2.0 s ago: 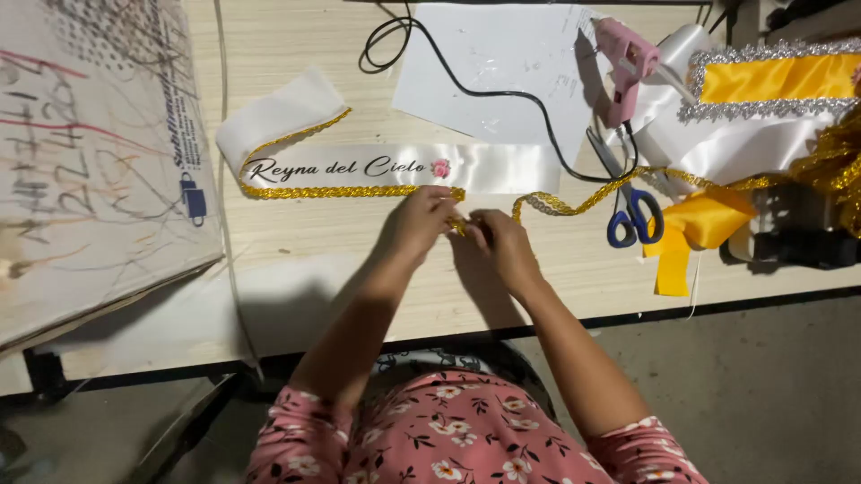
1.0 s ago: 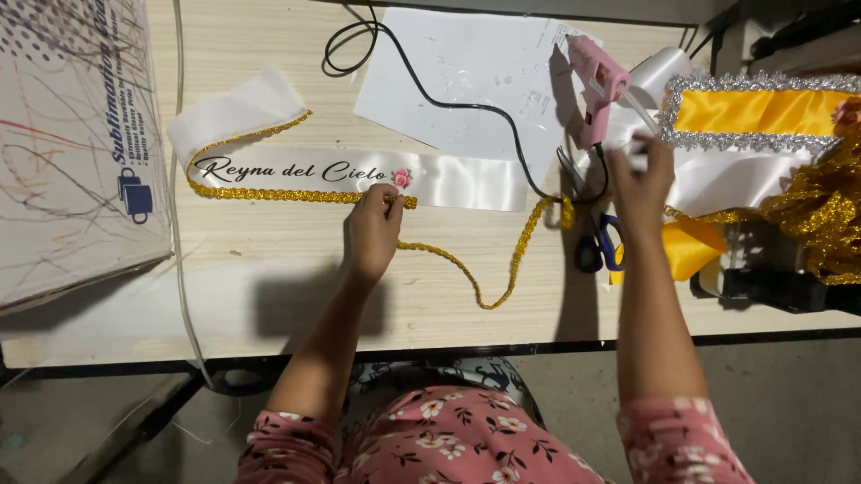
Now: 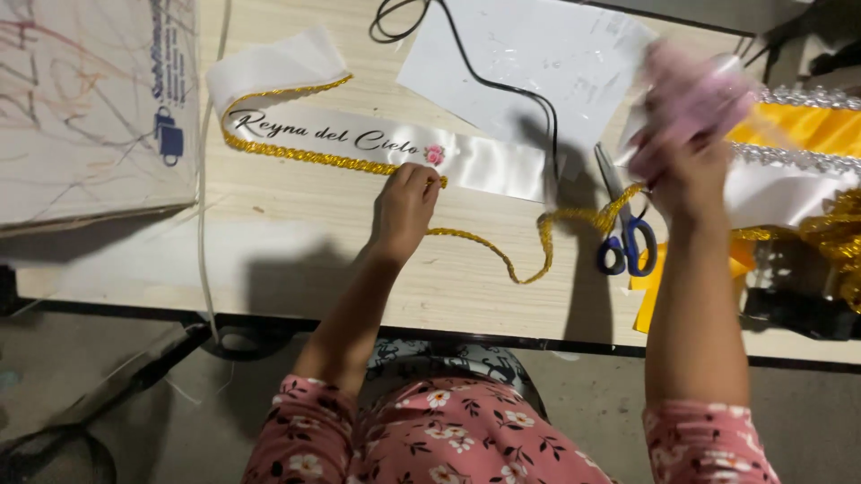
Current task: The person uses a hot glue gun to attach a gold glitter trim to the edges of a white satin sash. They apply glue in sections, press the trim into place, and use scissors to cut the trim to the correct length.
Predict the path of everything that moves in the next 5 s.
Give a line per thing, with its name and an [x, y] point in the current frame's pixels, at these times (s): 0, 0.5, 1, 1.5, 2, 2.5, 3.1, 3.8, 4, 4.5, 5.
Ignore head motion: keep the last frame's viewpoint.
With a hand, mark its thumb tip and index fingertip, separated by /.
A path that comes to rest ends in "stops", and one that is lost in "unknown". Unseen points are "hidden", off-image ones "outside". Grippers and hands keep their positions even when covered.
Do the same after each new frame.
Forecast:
gold glitter trim: [439, 196] [429, 200] [426, 194] [425, 195] [442, 236] [491, 189] [524, 221] [477, 217] [449, 212] [444, 179] [438, 175]
pink hot glue gun: [697, 101] [528, 175] [507, 172] [528, 189] [803, 119] [853, 96] [705, 98] [562, 154] [556, 157] [534, 161] [505, 160]
left hand: [438, 183]/[433, 178] [426, 183]/[414, 183] [425, 181]/[422, 176] [424, 181]/[421, 178] [445, 193]/[435, 173] [590, 201]/[602, 185] [527, 190]/[540, 172] [480, 197]/[478, 194] [462, 188]/[443, 198] [447, 174]/[442, 172] [436, 170]/[426, 168]
right hand: [657, 129]/[665, 102] [532, 194]/[530, 193] [507, 192]/[510, 187] [539, 200]/[514, 187] [779, 145]/[761, 105] [837, 124]/[816, 88] [712, 133]/[701, 115] [560, 176]/[560, 165] [556, 178]/[555, 173] [539, 184]/[540, 182] [507, 172]/[517, 171]

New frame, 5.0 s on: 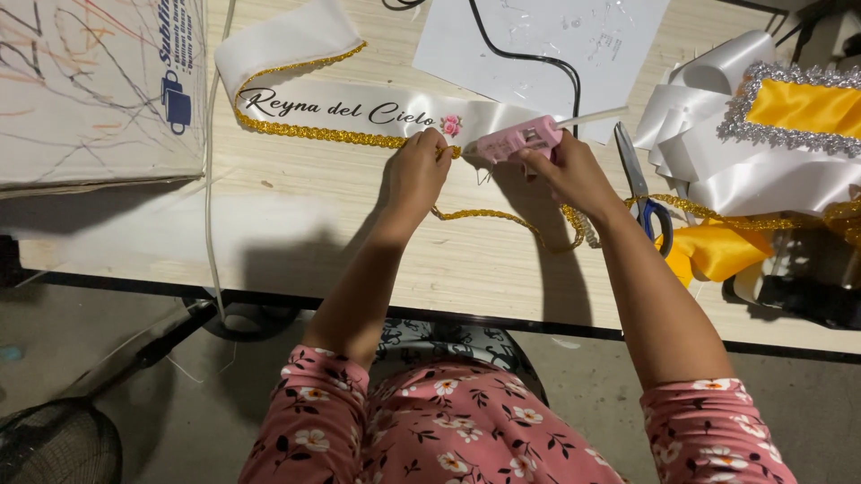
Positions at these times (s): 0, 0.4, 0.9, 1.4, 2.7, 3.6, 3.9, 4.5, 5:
pink hot glue gun: [522, 140] [511, 135] [515, 138] [539, 143] [601, 151] [628, 153] [631, 153] [634, 163] [689, 39]
right hand: [524, 152]/[533, 152] [513, 151]/[524, 150] [516, 156]/[535, 156] [538, 161]/[555, 155] [596, 171]/[613, 166] [619, 173]/[633, 171] [623, 174]/[636, 167] [621, 186]/[649, 185] [658, 66]/[666, 68]

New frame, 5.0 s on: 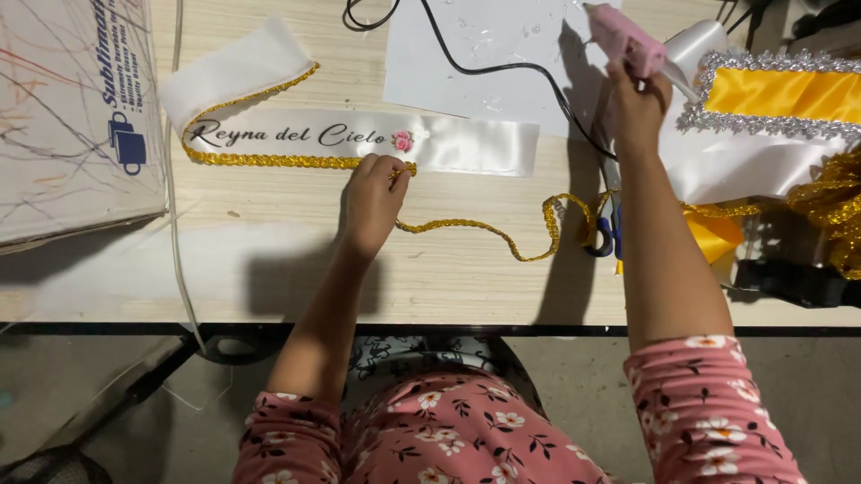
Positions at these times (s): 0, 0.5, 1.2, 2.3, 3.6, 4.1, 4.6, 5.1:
gold glitter trim: [409, 171] [412, 180] [417, 193] [447, 185] [455, 181] [451, 181] stops
left hand: [409, 174]/[400, 169] [410, 179]/[404, 178] [400, 173]/[400, 175] [403, 195]/[409, 176] [406, 187]/[407, 179] [405, 199]/[428, 171] stops
right hand: [611, 68]/[620, 68] [488, 209]/[476, 204] [411, 209]/[407, 205] [517, 205]/[519, 201] [534, 184]/[546, 186] [528, 188]/[527, 181] [517, 200]/[518, 182] [540, 184]/[530, 185]

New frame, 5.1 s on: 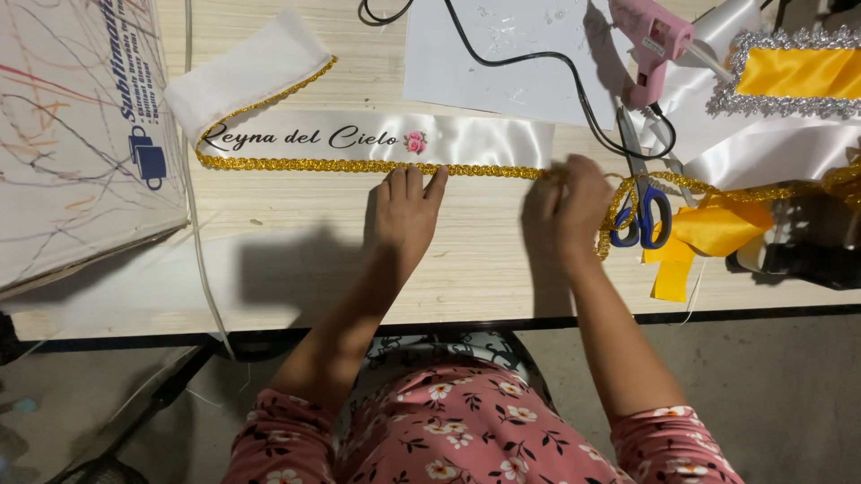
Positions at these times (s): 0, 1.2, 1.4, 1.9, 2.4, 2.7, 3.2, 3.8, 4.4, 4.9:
white satin sash with lettering: [332, 137] [332, 137] [332, 137] [332, 137] [332, 137] [332, 137] [336, 137] [310, 150] [322, 147] [305, 146]
gold glitter trim: [464, 171] [468, 172] [467, 171] [463, 170] [466, 168] [472, 170] [473, 166] [444, 155] [429, 162] [441, 162]
left hand: [422, 192]/[441, 164] [417, 196]/[440, 167] [416, 196]/[440, 166] [421, 195]/[441, 167] [417, 197]/[442, 165] [415, 197]/[440, 163] [415, 187]/[428, 159] [402, 170]/[410, 161] [291, 151]/[286, 129] [155, 49]/[146, 25]
right hand: [560, 170]/[548, 171] [530, 200]/[524, 177] [544, 199]/[535, 177] [482, 201]/[482, 182] [511, 195]/[515, 173] [527, 201]/[527, 176] [565, 180]/[556, 164] [536, 169]/[530, 193] [451, 172]/[447, 158] [546, 179]/[544, 182]

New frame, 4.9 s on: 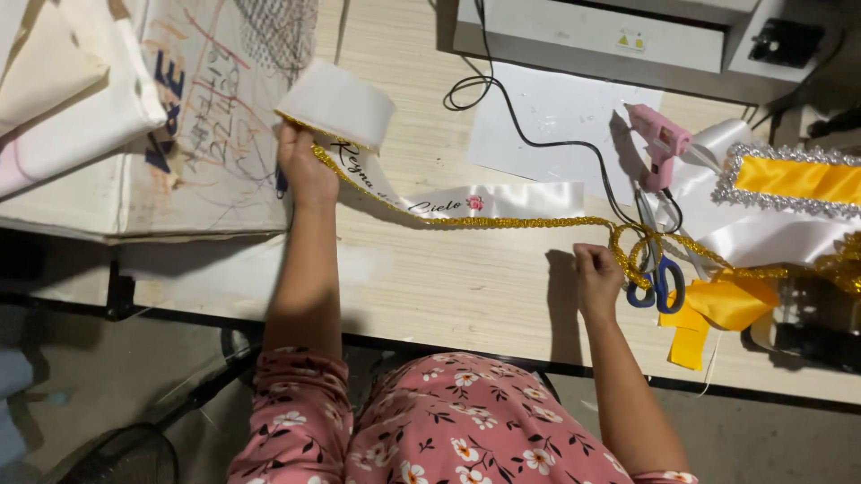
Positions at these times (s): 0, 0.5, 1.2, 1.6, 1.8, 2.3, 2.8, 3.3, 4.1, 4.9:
white satin sash with lettering: [390, 199] [403, 205] [418, 193] [418, 193] [418, 192] [404, 190] [421, 190] [439, 190] [470, 182] [468, 184]
gold glitter trim: [498, 223] [508, 222] [513, 229] [513, 229] [512, 227] [502, 222] [518, 223] [536, 223] [566, 212] [562, 213]
blue-handled scissors: [654, 257] [654, 257] [654, 257] [660, 276] [691, 297] [782, 337] [605, 232] [644, 288] [613, 279] [614, 277]
left hand: [309, 120]/[308, 105] [318, 192]/[310, 177] [494, 232]/[488, 233] [554, 242]/[555, 248] [554, 235]/[556, 245] [557, 230]/[563, 238] [559, 238]/[562, 237] [580, 225]/[573, 232] [605, 224]/[620, 216] [604, 230]/[609, 228]
right hand: [578, 248]/[576, 250] [610, 262]/[611, 260] [673, 299]/[676, 307] [637, 304]/[661, 293] [669, 320]/[692, 308] [752, 359]/[762, 340] [583, 252]/[598, 234] [606, 307]/[616, 296] [608, 325]/[571, 310] [611, 323]/[574, 308]

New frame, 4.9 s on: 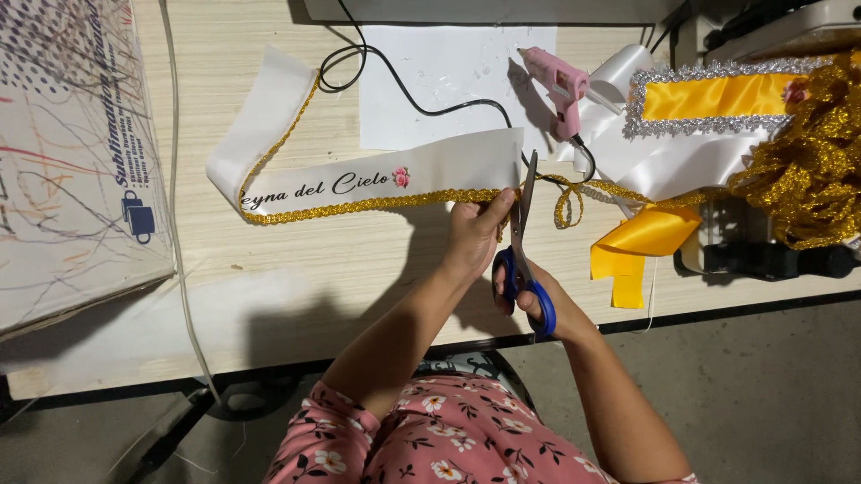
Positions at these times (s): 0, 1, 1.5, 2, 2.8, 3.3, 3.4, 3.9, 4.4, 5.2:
white satin sash with lettering: [335, 186] [335, 186] [339, 184] [336, 186] [338, 192] [374, 201] [377, 207] [308, 271] [366, 196] [425, 180]
gold glitter trim: [444, 196] [446, 198] [451, 193] [449, 201] [453, 213] [486, 213] [487, 218] [360, 276] [351, 170] [425, 157]
blue-handled scissors: [518, 253] [519, 252] [549, 238] [575, 245] [580, 252] stops
left hand: [508, 196]/[514, 192] [512, 201]/[517, 198] [503, 189]/[506, 193] [504, 199]/[504, 192] [499, 217]/[508, 203] [368, 231]/[370, 238] [336, 215]/[328, 222] [207, 190]/[214, 160] [346, 235]/[357, 213] [320, 181]/[305, 184]
right hand: [525, 302]/[499, 285] [535, 301]/[497, 285] [529, 276]/[522, 261] [568, 277]/[589, 254] [528, 207]/[523, 208] [584, 191]/[577, 196] [587, 195]/[578, 199] [449, 222]/[474, 162] [417, 156]/[415, 146] [575, 158]/[573, 153]

